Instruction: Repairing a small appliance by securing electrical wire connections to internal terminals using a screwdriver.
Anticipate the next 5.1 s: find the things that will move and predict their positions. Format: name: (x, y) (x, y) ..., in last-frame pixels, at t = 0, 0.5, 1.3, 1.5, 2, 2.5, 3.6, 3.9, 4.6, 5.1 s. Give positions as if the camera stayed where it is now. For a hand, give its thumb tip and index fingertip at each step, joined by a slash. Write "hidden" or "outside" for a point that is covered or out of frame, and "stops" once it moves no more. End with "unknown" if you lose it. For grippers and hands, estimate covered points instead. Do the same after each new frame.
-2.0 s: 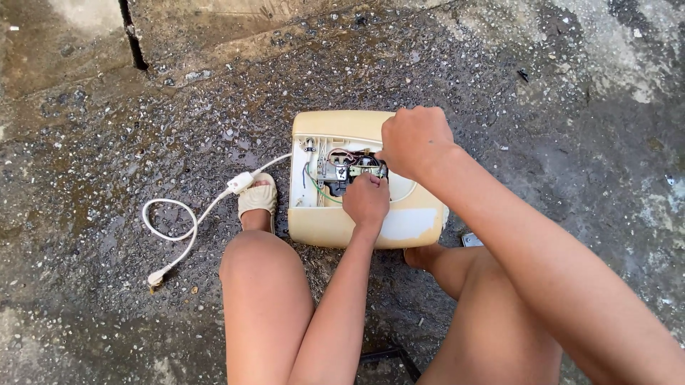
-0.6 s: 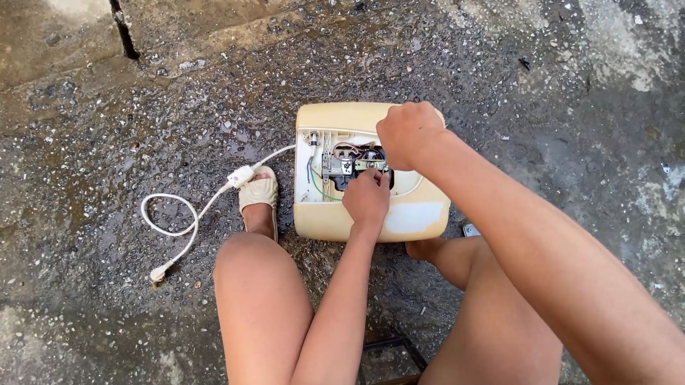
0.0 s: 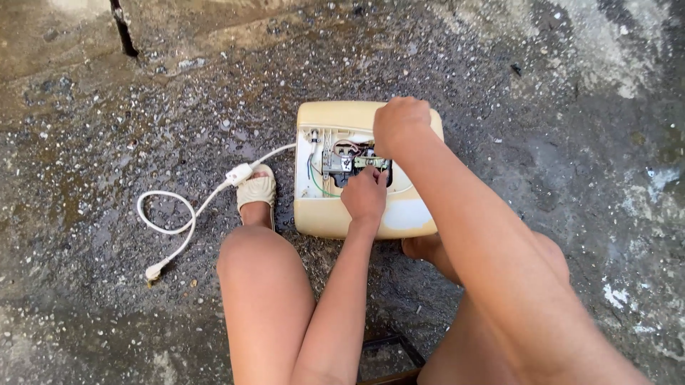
black-handled screwdriver: hidden hidden (444, 129) (454, 152) (455, 158) (459, 144) (450, 106) (449, 106) (447, 109) (443, 111)
left hand: (383, 174)/(378, 185) (383, 174)/(377, 184) (366, 202)/(359, 192) (378, 208)/(363, 195) (398, 210)/(380, 201) (356, 193)/(360, 182) (362, 149)/(361, 149) (363, 150)/(363, 152) (365, 148)/(363, 152) (366, 154)/(365, 156)
right hand: (389, 135)/(397, 133) (391, 135)/(395, 135) (460, 132)/(467, 135) (467, 156)/(470, 172) (474, 163)/(477, 171) (475, 155)/(475, 162) (457, 129)/(470, 121) (458, 130)/(470, 122) (456, 133)/(467, 125) (453, 137)/(465, 129)

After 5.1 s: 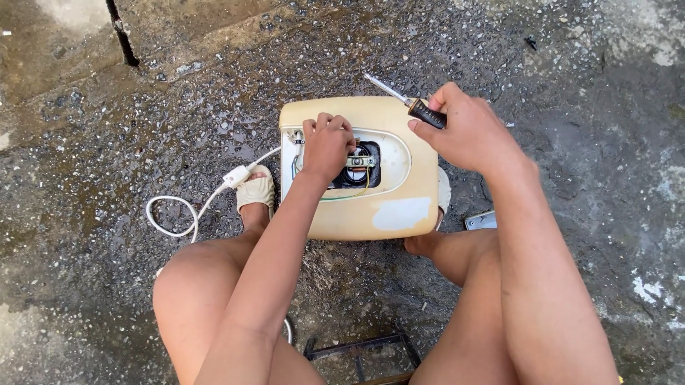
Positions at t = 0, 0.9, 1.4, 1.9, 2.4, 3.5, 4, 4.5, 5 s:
black-handled screwdriver: (410, 103) (401, 94) (407, 95) (409, 101) (535, 94) (482, 241) (469, 219) (480, 224) (478, 221)
grey cover panel: (482, 221) (482, 221) (482, 221) (482, 221) (482, 221) (482, 221) (540, 206) (522, 211) (519, 215)
left hand: (353, 148)/(351, 150) (359, 138)/(357, 139) (361, 146)/(362, 148) (361, 148)/(357, 152) (334, 190)/(334, 165) (334, 232)/(327, 201) (328, 241)/(321, 210) stops
right hand: (422, 130)/(436, 120) (408, 118)/(426, 108) (412, 121)/(434, 110) (416, 126)/(434, 118) (518, 113)/(517, 106) (467, 245)/(468, 239) (466, 226)/(470, 226) stops

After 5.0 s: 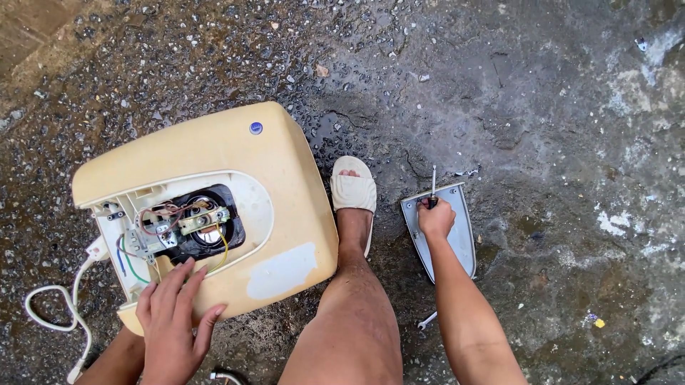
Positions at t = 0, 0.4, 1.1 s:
grey cover panel: (441, 232) (423, 246) (403, 227)

